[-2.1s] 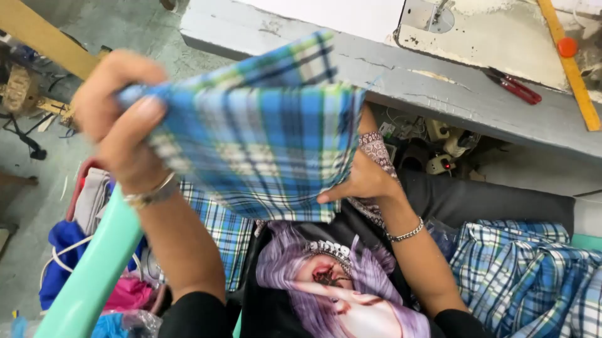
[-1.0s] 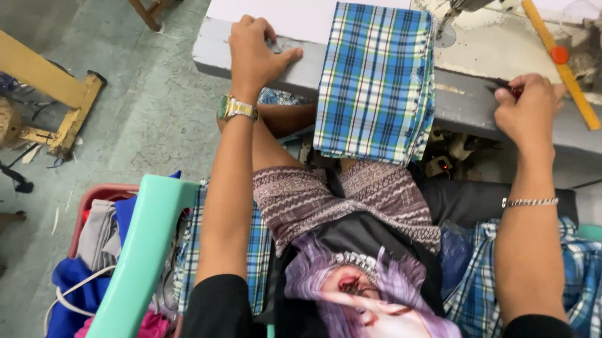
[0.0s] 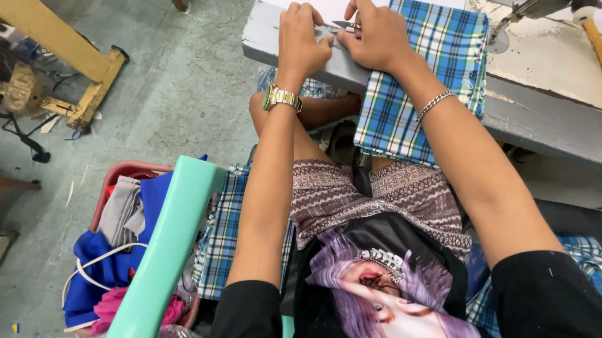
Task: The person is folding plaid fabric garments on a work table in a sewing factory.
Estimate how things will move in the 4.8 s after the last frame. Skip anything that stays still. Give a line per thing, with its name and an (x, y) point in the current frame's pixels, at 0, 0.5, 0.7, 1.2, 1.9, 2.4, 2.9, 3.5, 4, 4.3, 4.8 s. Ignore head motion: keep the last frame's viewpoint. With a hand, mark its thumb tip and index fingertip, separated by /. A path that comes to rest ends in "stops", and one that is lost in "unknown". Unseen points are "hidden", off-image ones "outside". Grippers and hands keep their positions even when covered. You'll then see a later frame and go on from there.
red thread snips: (352, 28) (336, 22) (358, 16) (554, 55) (532, 68) (533, 69) (550, 68) (559, 79) (485, 170) (485, 194) (469, 184)
left hand: (331, 35)/(317, 26) (328, 38)/(314, 24) (322, 45)/(312, 24) (369, 17)/(379, 4) outside (380, 32)/(380, 12) (421, 74)/(412, 81) (370, 143)/(365, 148) (457, 207)/(465, 204) (453, 187)/(458, 186) (464, 184)/(468, 195)
right hand: (341, 33)/(349, 18) (333, 27)/(338, 23) (346, 21)/(352, 13) (547, 50)/(534, 58) (520, 67)/(514, 66) (516, 68)/(513, 69) (535, 63)/(524, 69) (542, 76)/(542, 74) (465, 168)/(466, 159) (468, 183)/(463, 194) (474, 174)/(469, 201)

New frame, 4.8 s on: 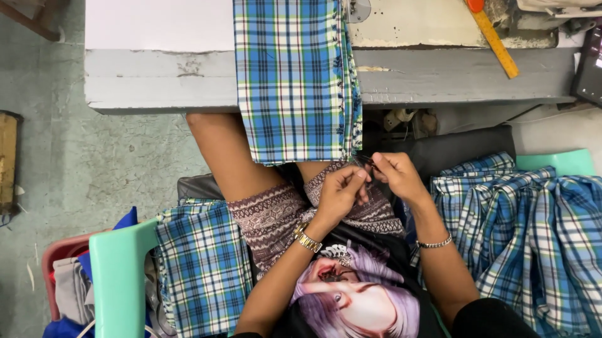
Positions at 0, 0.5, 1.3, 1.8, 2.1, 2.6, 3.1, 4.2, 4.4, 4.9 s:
blue plaid fabric piece: (297, 77) (297, 77) (297, 77) (297, 77) (297, 77) (297, 77) (299, 79) (224, 75) stops
red thread snips: (373, 164) (368, 162) (410, 105) (441, 62) (442, 62) (445, 59) (440, 58) (440, 58) (429, 52) (448, 64)
left hand: (364, 170)/(371, 179) (373, 176)/(377, 188) (315, 194)/(319, 198) (250, 200)/(226, 190) (315, 179)/(287, 150) (300, 154)/(289, 140) (311, 133)/(305, 123) (172, 157)/(194, 142) (172, 173)/(207, 190) (209, 164)/(217, 180)
right hand: (375, 153)/(378, 178) (363, 149)/(375, 170) (421, 127)/(408, 130) (444, 62)/(452, 41) (445, 63)/(458, 42) (444, 66)/(452, 53) (443, 65)/(452, 55) (443, 65)/(452, 52) (418, 55)/(421, 45) (297, 116)/(281, 106)

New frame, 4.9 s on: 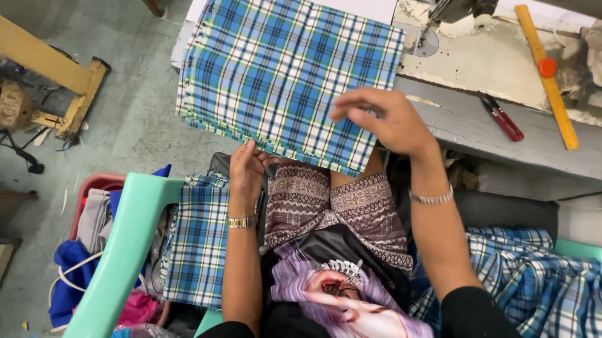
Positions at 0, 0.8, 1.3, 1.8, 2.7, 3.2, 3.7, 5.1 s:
left hand: (251, 143)/(253, 160) (315, 154)/(326, 165) (318, 154)/(327, 166) (317, 153)/(326, 166) (323, 155)/(324, 168) (335, 167)/(331, 164) (321, 123)/(327, 127) unknown
right hand: (345, 115)/(334, 104) outside outside outside (485, 163)/(481, 156) (354, 167)/(357, 163) (361, 168)/(369, 146) unknown

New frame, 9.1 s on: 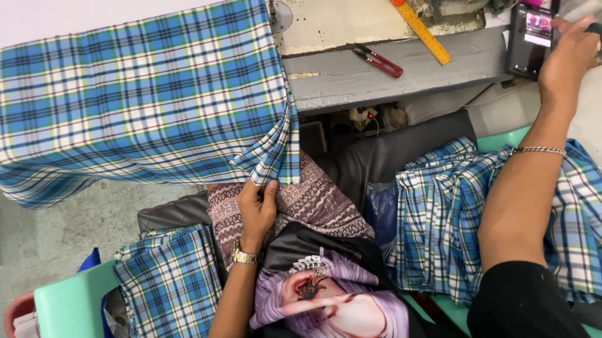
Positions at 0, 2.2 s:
blue plaid fabric piece: (150, 103) (119, 79)
right hand: (593, 17)/(551, 20) (306, 224)/(320, 223)

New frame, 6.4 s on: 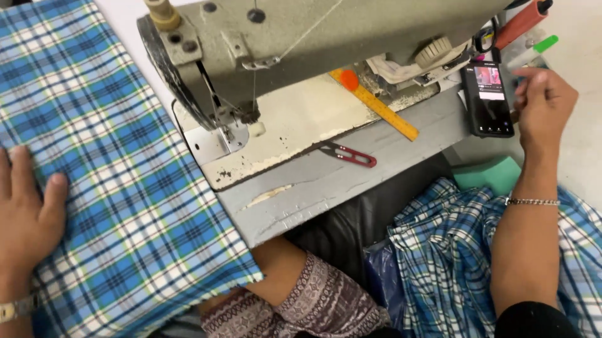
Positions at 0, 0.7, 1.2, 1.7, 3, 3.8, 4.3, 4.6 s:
left hand: (62, 183)/(22, 149) (84, 285)/(41, 257) (84, 291)/(42, 263) (83, 290)/(42, 260) (89, 290)/(43, 263) stops
right hand: (541, 69)/(514, 76) (528, 70)/(504, 76) (522, 77)/(499, 85) (518, 75)/(501, 97) (522, 79)/(503, 95) (519, 79)/(510, 107) (518, 79)/(496, 91) (518, 79)/(504, 104)

